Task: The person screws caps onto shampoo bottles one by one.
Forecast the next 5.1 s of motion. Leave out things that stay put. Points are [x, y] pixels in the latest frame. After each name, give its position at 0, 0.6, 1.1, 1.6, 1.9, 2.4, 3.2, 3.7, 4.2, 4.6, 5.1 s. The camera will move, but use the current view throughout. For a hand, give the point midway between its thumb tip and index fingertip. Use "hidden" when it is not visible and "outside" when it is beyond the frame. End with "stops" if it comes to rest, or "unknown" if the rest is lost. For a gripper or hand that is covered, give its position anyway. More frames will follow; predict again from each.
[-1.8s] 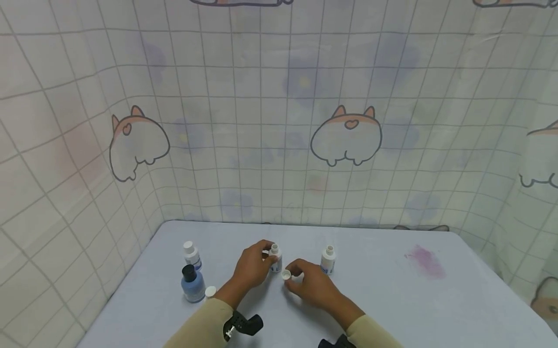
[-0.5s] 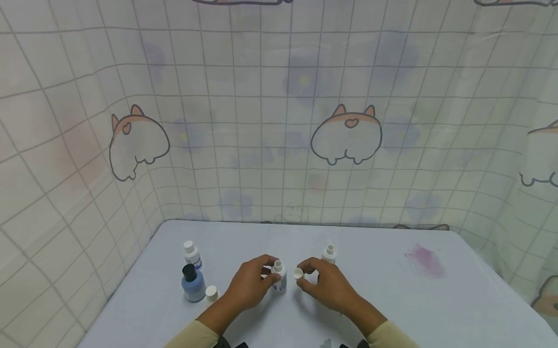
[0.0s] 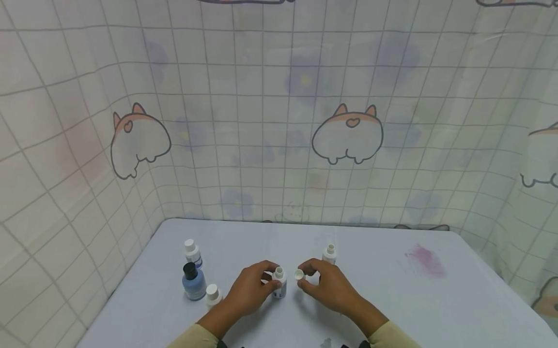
white bottle cap: [299, 275] [298, 272] [296, 271] [293, 269] [291, 268] [285, 267] [280, 269] stops
right hand: [297, 272] [296, 270] [295, 268] [290, 266] [288, 266] [284, 263] stops

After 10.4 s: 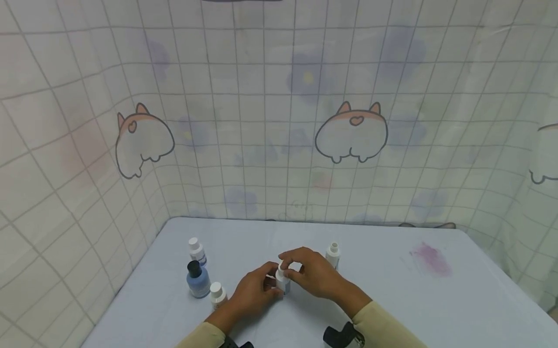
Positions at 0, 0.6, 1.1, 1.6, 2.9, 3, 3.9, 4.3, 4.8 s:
small white shampoo bottle: [282, 280] [283, 281] [283, 281] [283, 278] [283, 261] [283, 259] [283, 251] stops
white bottle cap: [282, 268] [282, 268] [282, 268] [284, 266] [284, 249] [283, 247] [284, 240] stops
left hand: [282, 276] [282, 275] [282, 276] [283, 275] [281, 258] [280, 257] [281, 251] [280, 250] [278, 245]
right hand: [283, 268] [284, 268] [283, 268] [286, 268] [307, 272] [308, 273] [320, 278] [326, 279] [332, 282]

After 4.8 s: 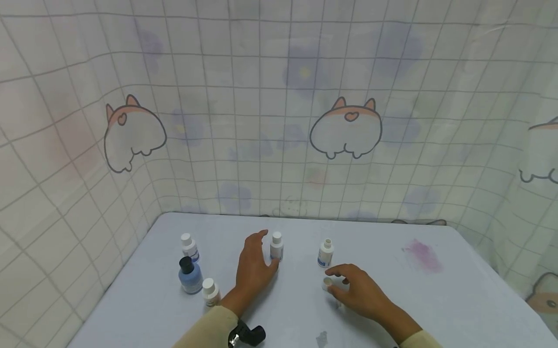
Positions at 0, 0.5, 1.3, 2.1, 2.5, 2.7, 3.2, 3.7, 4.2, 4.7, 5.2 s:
white bottle cap: [327, 283] [327, 283] [327, 283] [327, 284] [327, 283] [327, 282] [331, 280] [343, 262] [343, 250] [345, 243] [347, 239]
left hand: [271, 242] [295, 255] [310, 254] [318, 252] stops
right hand: [324, 278] [326, 278] [325, 279] [324, 280] [324, 280] [324, 280] [327, 277] [338, 258] [342, 247] [342, 241] [341, 236]

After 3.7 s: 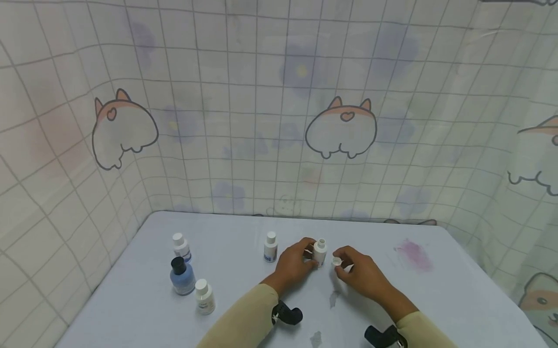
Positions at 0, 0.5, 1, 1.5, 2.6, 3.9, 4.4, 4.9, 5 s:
white bottle cap: [337, 262] [337, 250] [339, 244] [341, 239] [332, 239] [321, 242] stops
right hand: [332, 258] [336, 247] [336, 241] [335, 236] [328, 234] [319, 238] stops

